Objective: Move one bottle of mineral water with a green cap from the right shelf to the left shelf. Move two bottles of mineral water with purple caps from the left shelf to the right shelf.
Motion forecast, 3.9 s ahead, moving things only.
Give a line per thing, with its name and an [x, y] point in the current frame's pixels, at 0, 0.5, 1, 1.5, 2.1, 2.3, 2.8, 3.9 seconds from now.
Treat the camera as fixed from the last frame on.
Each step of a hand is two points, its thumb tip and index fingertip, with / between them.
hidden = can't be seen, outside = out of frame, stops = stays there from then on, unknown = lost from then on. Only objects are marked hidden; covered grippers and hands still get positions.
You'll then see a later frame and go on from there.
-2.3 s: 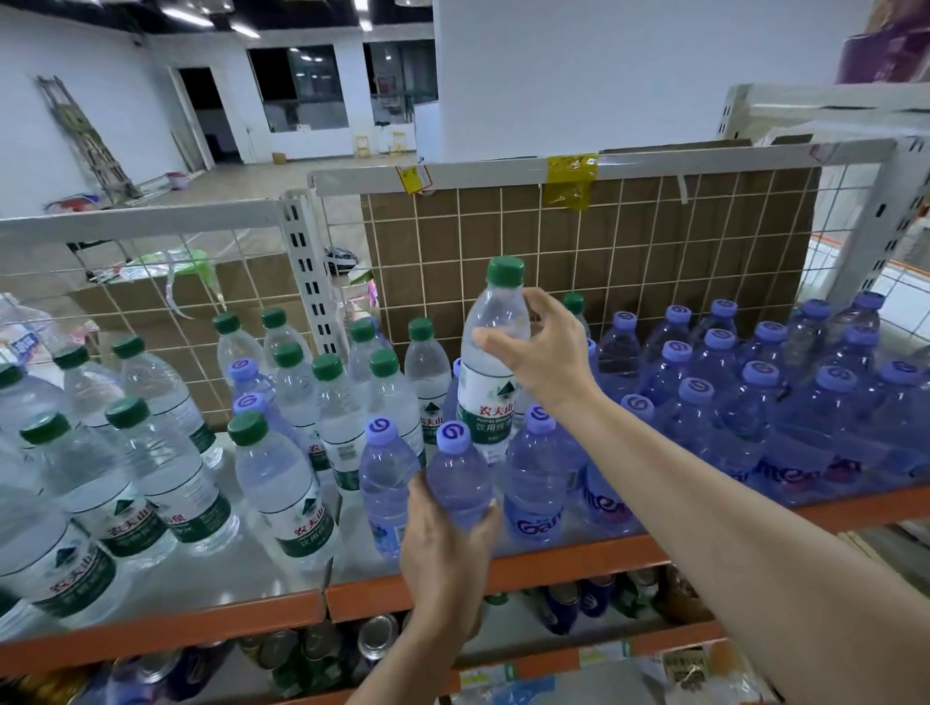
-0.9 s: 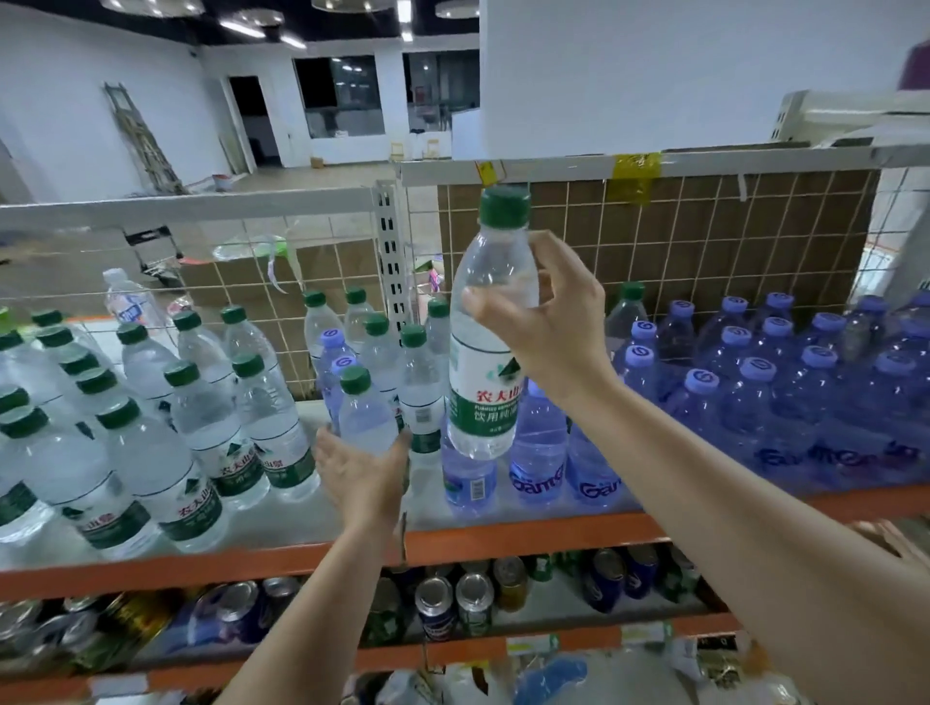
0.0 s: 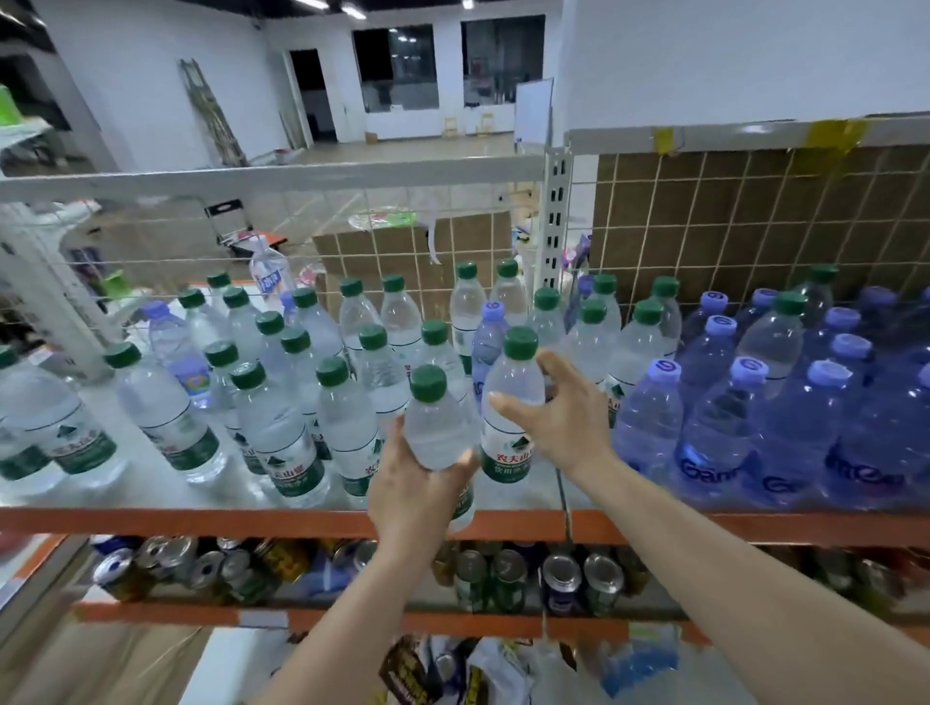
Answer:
green-capped water bottle: [510, 410] [450, 428] [439, 429] [444, 429] [440, 429] [431, 440] stops
green-capped water bottle: [439, 443] [331, 498] [176, 462] [192, 431] stops
purple-capped water bottle: hidden hidden [279, 311] [279, 311] [279, 311] [279, 311] [279, 311] [287, 332]
left hand: [473, 443]/[426, 418] [358, 494]/[316, 476] [194, 456]/[158, 442] [215, 428]/[170, 411] [213, 426]/[163, 419] [165, 406]/[127, 404] [122, 273]/[101, 263] [197, 349]/[173, 339]
right hand: [488, 393]/[517, 362] [416, 411]/[460, 372] [406, 399]/[456, 378] [408, 401]/[468, 374] [403, 399]/[465, 374] [390, 347]/[447, 338] [260, 265]/[289, 241] [275, 328]/[311, 314]

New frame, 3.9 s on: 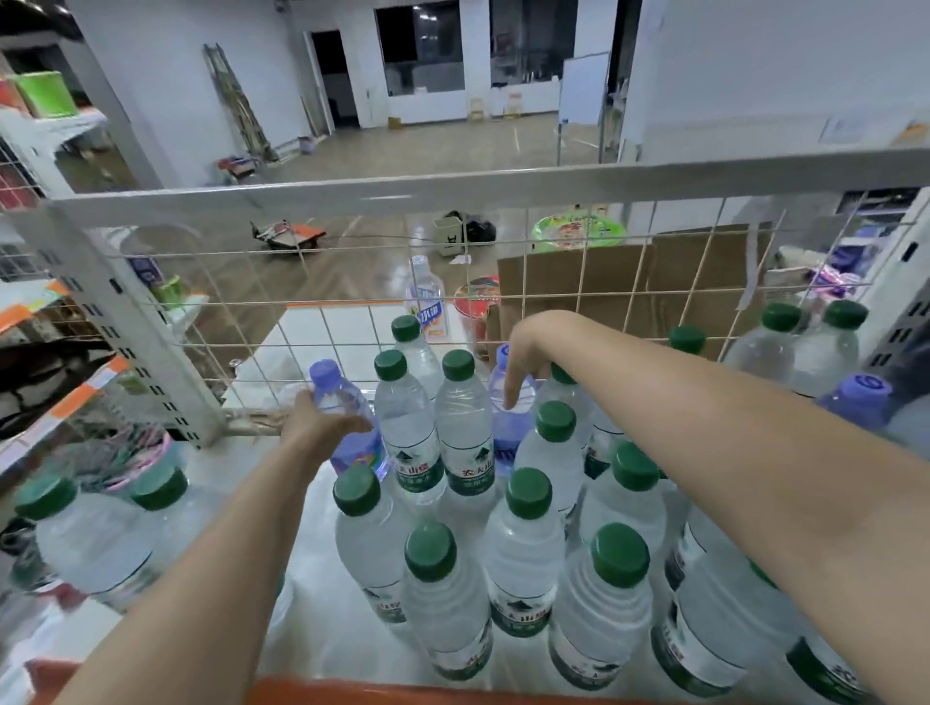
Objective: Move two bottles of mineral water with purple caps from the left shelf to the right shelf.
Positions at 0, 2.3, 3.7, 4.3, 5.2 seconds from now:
purple-capped water bottle: [346, 422] outside outside outside outside
purple-capped water bottle: [511, 407] outside outside outside outside
left hand: [374, 425]/[327, 403] outside outside outside outside
right hand: [501, 405]/[525, 374] outside outside outside outside

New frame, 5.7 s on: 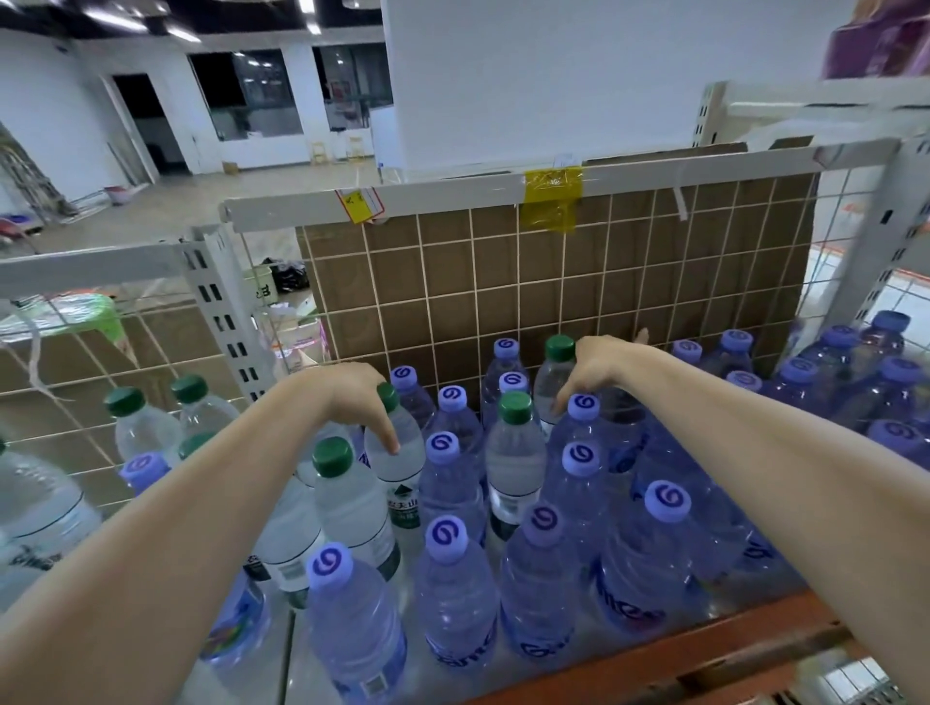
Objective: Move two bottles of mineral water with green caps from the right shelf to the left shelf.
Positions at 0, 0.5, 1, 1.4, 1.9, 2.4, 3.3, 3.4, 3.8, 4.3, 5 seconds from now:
green-capped water bottle: [397, 458] [392, 429] [314, 312] [98, 288] outside outside outside outside outside hidden hidden
green-capped water bottle: [555, 385] [562, 358] [514, 253] [357, 229] outside outside [8, 538] [16, 533] outside hidden hidden
left hand: [408, 448]/[385, 426] [415, 413]/[378, 400] [316, 215]/[303, 209] [103, 145]/[54, 123] outside outside outside outside outside [169, 469]/[149, 462] [287, 515]/[262, 451]
right hand: [548, 404]/[577, 381] [538, 355]/[575, 330] [477, 214]/[538, 190] [305, 176]/[377, 150] outside outside outside/[39, 489] outside/[57, 481] outside/[32, 474] [249, 415]/[270, 394] [303, 540]/[340, 493]

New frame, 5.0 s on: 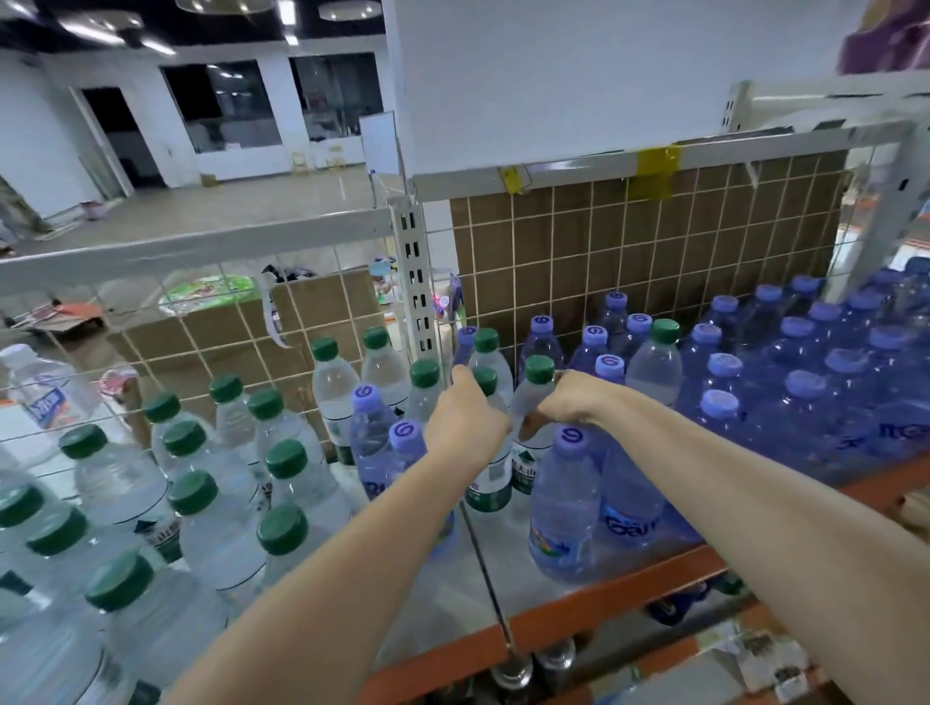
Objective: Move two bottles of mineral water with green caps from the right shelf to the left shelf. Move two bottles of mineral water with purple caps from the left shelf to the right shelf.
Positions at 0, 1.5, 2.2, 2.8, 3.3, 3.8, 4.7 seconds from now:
green-capped water bottle: [488, 443] hidden outside outside outside hidden hidden
green-capped water bottle: [532, 426] [77, 234] outside outside outside hidden hidden
purple-capped water bottle: [373, 439] [373, 439] [373, 439] [373, 439] [373, 439] [372, 447] [370, 462]
right hand: [518, 439]/[524, 410] outside/[24, 98] outside outside outside outside [398, 493]/[425, 439]

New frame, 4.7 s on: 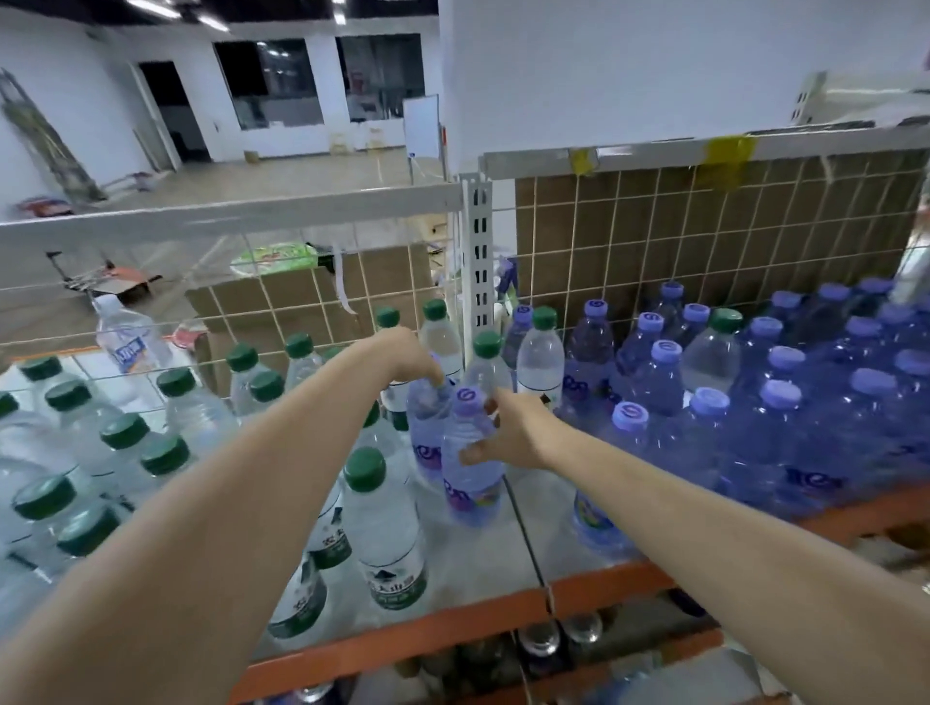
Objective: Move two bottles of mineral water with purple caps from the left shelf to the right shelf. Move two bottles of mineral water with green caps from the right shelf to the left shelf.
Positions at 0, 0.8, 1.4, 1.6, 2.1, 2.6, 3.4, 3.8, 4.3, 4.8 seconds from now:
purple-capped water bottle: [429, 424] [434, 422] [426, 330] [442, 314] [556, 389] [583, 409] [597, 397] stops
purple-capped water bottle: [471, 455] [483, 449] [593, 316] [609, 330] [615, 357] [609, 381] stops
green-capped water bottle: [539, 366] [539, 366] [539, 366] [539, 366] [539, 366] [539, 366] [539, 359] [539, 355] [533, 364] [558, 319]
green-capped water bottle: [711, 360] [711, 360] [711, 360] [711, 360] [711, 360] [711, 360] [711, 360] [724, 370] [721, 368] [748, 316]
left hand: [447, 380]/[416, 366] [454, 394]/[418, 386] [461, 293]/[431, 299] [480, 263]/[452, 251] [571, 347]/[537, 362] [596, 401]/[575, 405] [624, 312]/[600, 316] [584, 332]/[527, 330] [565, 358]/[529, 331] [594, 281]/[552, 257]
right hand: [458, 453]/[482, 407] [480, 426]/[491, 400] [562, 290]/[588, 265] [578, 309]/[601, 298] [603, 372]/[610, 351] [608, 385]/[608, 367] [685, 282]/[685, 274] [699, 355]/[725, 333] [710, 380]/[723, 362] [715, 297]/[733, 288]

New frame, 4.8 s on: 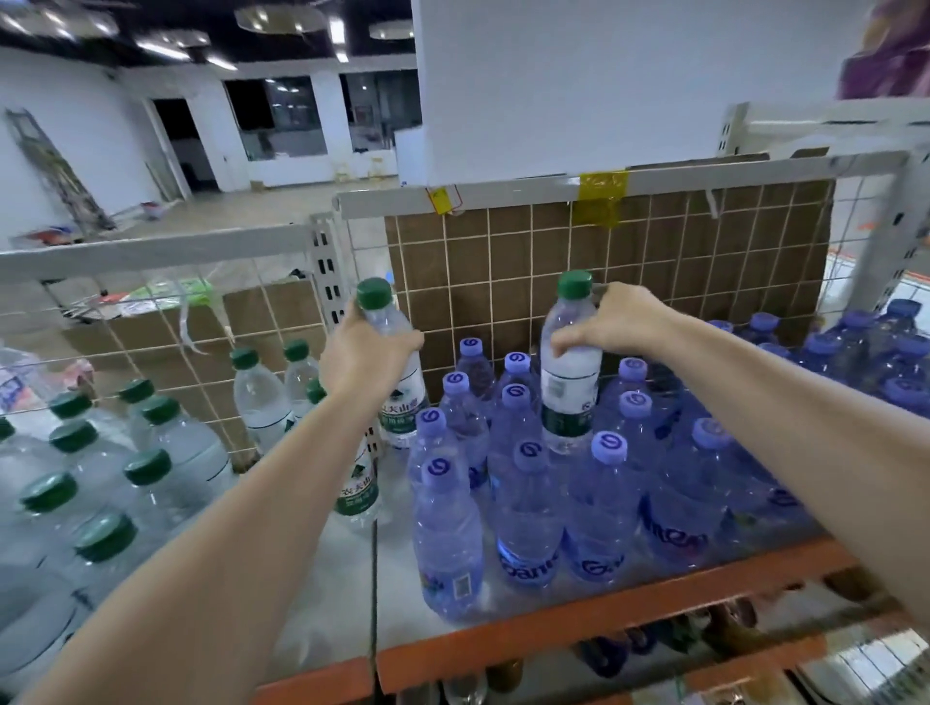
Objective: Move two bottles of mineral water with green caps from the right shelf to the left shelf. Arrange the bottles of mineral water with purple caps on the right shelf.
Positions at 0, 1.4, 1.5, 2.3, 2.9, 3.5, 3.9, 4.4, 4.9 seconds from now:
green-capped water bottle: [392, 363] outside outside outside outside outside outside outside hidden
green-capped water bottle: [570, 363] outside outside outside outside outside outside hidden hidden
left hand: [420, 325]/[383, 300] outside unknown
right hand: [543, 342]/[569, 332] outside outside outside outside outside outside outside [169, 316]/[180, 319]

